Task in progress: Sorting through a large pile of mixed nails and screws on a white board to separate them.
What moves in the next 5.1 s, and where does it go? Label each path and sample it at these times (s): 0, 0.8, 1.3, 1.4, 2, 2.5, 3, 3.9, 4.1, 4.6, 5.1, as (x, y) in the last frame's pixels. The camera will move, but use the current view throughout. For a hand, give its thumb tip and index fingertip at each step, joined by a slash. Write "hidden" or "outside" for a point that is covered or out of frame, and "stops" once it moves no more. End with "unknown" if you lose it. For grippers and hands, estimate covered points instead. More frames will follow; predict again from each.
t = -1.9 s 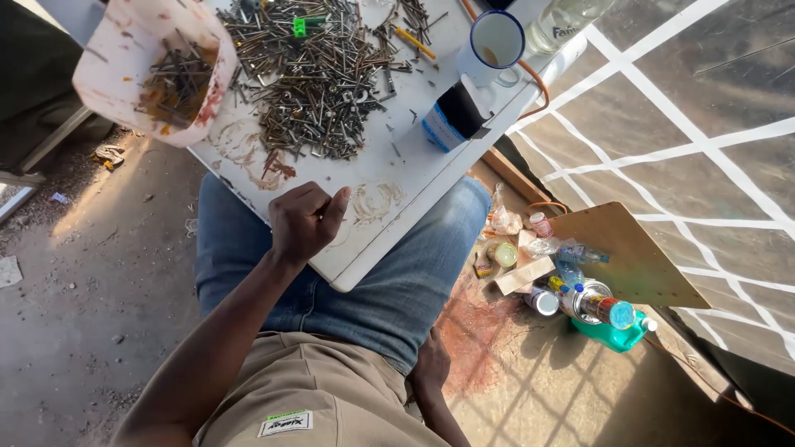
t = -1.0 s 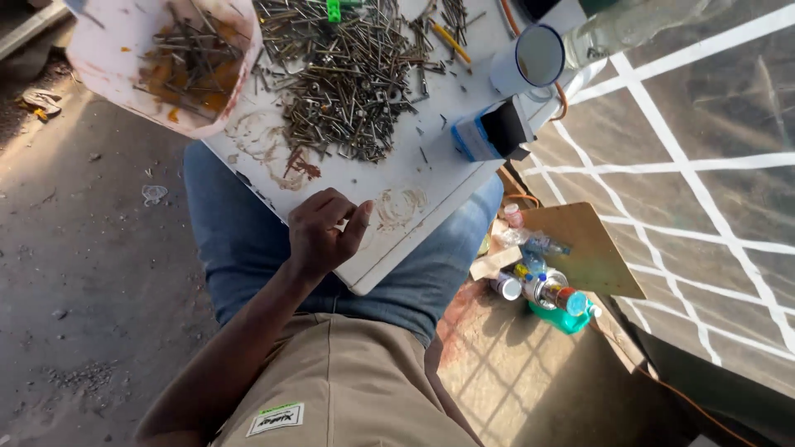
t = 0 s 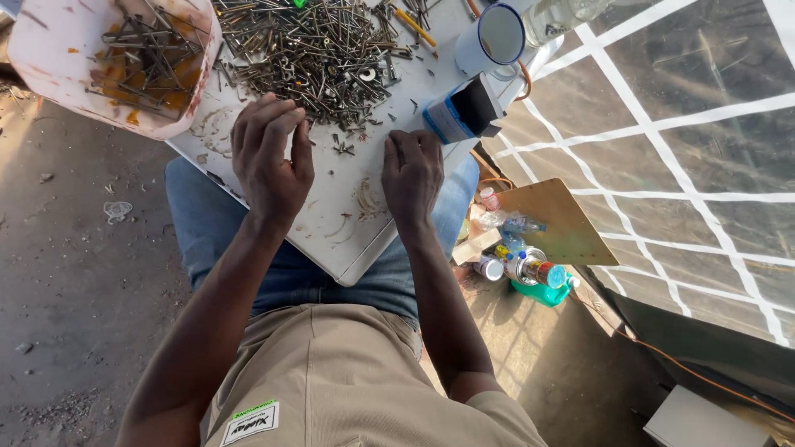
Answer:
left hand: (304, 120)/(302, 111) (271, 115)/(281, 105) (264, 119)/(272, 113) (264, 123)/(273, 117) (264, 127)/(271, 120) (271, 123)/(281, 124) (270, 127)/(280, 124) stops
right hand: (394, 139)/(395, 133) (346, 117)/(343, 106) (336, 135)/(342, 135) (359, 134)/(364, 135) (290, 54)/(300, 41) (390, 72)/(383, 71) (310, 12)/(322, 14) (328, 24)/(344, 28) (336, 29)/(340, 33) outside/(365, 11) outside

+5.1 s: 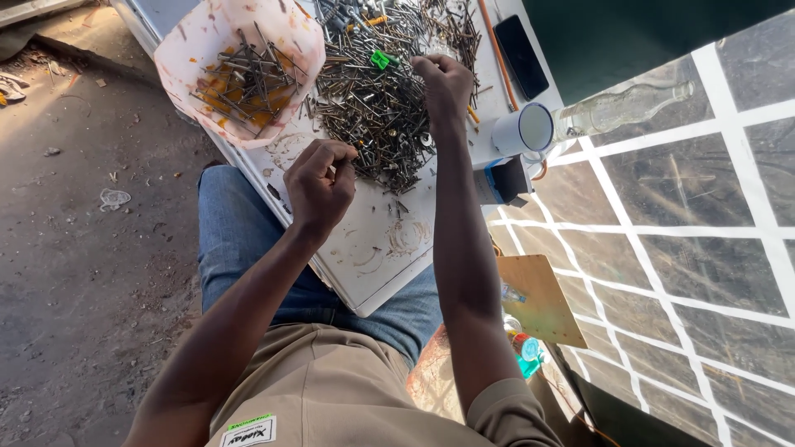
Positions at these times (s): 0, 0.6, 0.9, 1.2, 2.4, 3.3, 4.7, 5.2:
right hand: (413, 60)/(411, 63) (376, 74)/(376, 68) (374, 76)/(373, 70) (413, 70)/(418, 74) (348, 77)/(364, 94) (407, 112)/(405, 111) (411, 82)/(413, 100) (354, 89)/(362, 88)

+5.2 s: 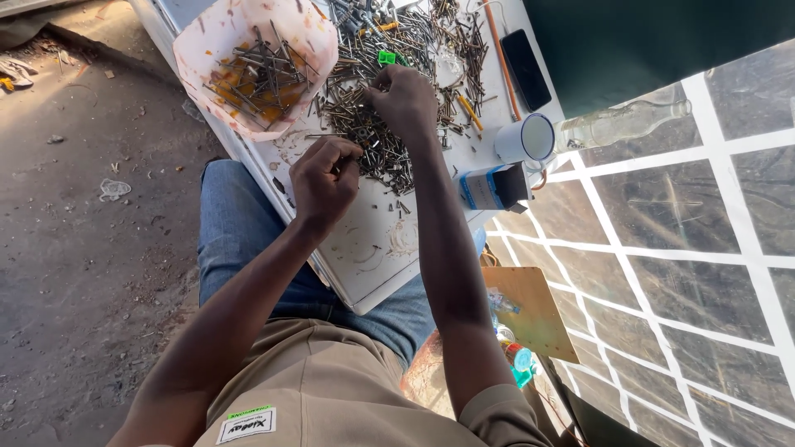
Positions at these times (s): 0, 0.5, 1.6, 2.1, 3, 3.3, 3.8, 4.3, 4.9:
handful of brass-coloured screws: hidden (423, 115) (403, 131) (405, 189) (337, 178) (330, 176) (358, 209) (367, 229) (371, 224)
left hand: (348, 160)/(359, 156) (349, 161)/(359, 158) (347, 146)/(352, 138) (338, 165)/(362, 177) (328, 162)/(350, 170) (319, 163)/(343, 166) (353, 200)/(371, 206) (359, 186)/(400, 227) (362, 187)/(380, 218)
right hand: (363, 92)/(371, 90) (431, 82)/(424, 88) (382, 120)/(373, 122) (389, 175)/(376, 177) (381, 229)/(394, 235) (366, 245)/(374, 252) (373, 214)/(378, 211) (370, 220)/(371, 210) (355, 230)/(357, 220)

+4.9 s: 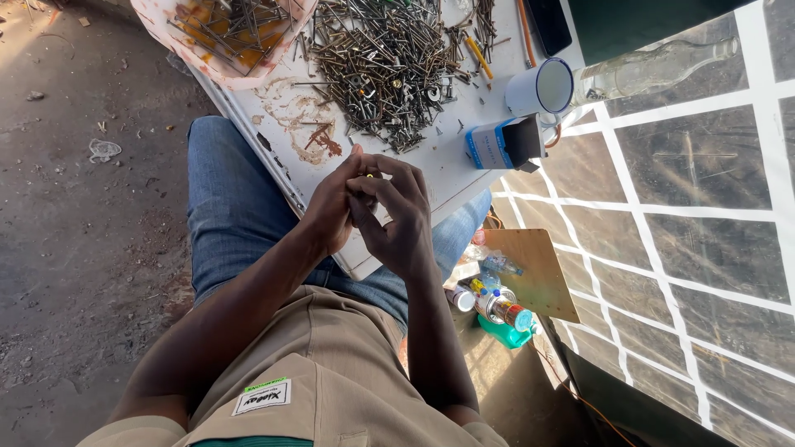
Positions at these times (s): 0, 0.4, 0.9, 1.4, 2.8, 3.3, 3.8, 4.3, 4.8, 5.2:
handful of brass-coloured screws: (366, 186) (358, 196) (346, 179) (320, 172) (283, 164) (288, 161) (286, 164) (293, 159) stops
left hand: (357, 145)/(378, 180) (359, 144)/(366, 191) (325, 140)/(362, 179) (309, 133)/(327, 169) (261, 125)/(291, 149) (264, 124)/(294, 150) (262, 124)/(290, 151) (264, 118)/(295, 136) stops
right hand: (348, 194)/(350, 183) (388, 188)/(387, 184) (349, 190)/(355, 179) (423, 77)/(429, 73) (324, 133)/(327, 124) (370, 74)/(376, 70) (384, 68)/(384, 64) (339, 75)/(338, 73) (332, 56)/(327, 35) (340, 43)/(342, 38)

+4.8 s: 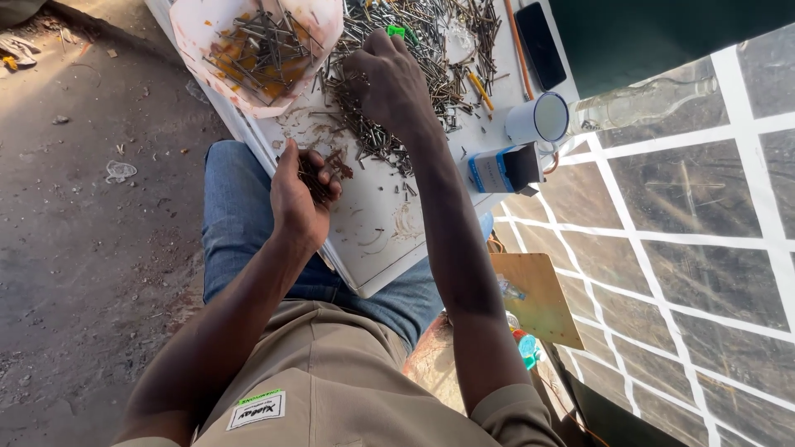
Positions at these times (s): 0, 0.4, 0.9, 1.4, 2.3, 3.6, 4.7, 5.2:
left hand: (287, 142)/(316, 161) (287, 142)/(319, 160) (289, 145)/(332, 152) (289, 144)/(321, 151) (290, 143)/(316, 163) (291, 141)/(319, 161) (298, 140)/(333, 147) (301, 142)/(330, 148)
right hand: (349, 88)/(345, 70) (358, 78)/(360, 74) (383, 98)/(383, 96) (326, 153)/(331, 147) (383, 57)/(384, 53) (373, 97)/(375, 90) (370, 104)/(372, 102) (360, 91)/(359, 80)

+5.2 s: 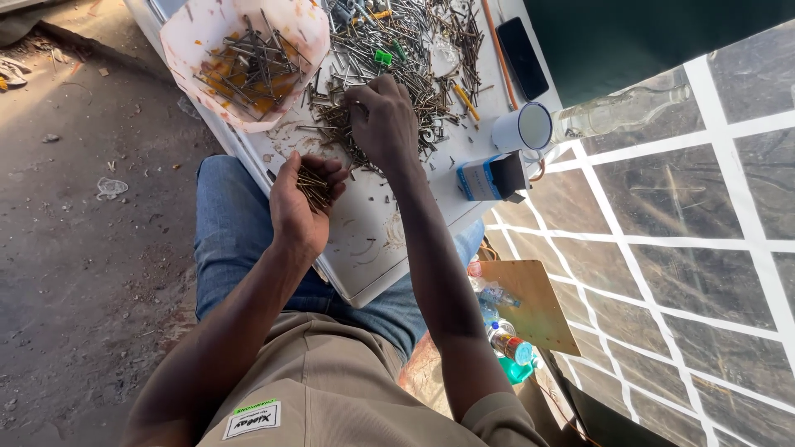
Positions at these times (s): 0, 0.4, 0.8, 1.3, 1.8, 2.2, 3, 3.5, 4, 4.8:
handful of brass-coloured screws: (313, 187) (312, 188) (315, 188) (316, 184) (295, 125) hidden hidden hidden hidden hidden
left hand: (291, 155)/(320, 161) (293, 157)/(321, 163) (294, 156)/(323, 161) (292, 152)/(320, 167) (275, 75)/(305, 127) outside outside (427, 17)/(448, 18) (426, 33)/(439, 36) (404, 102)/(408, 97)
right hand: (349, 104)/(347, 94) (346, 106)/(350, 97) (379, 86)/(375, 84) (328, 161)/(334, 161) (369, 195)/(364, 196) (366, 199)/(364, 206) (379, 195)/(379, 201) (392, 194)/(386, 202) stops

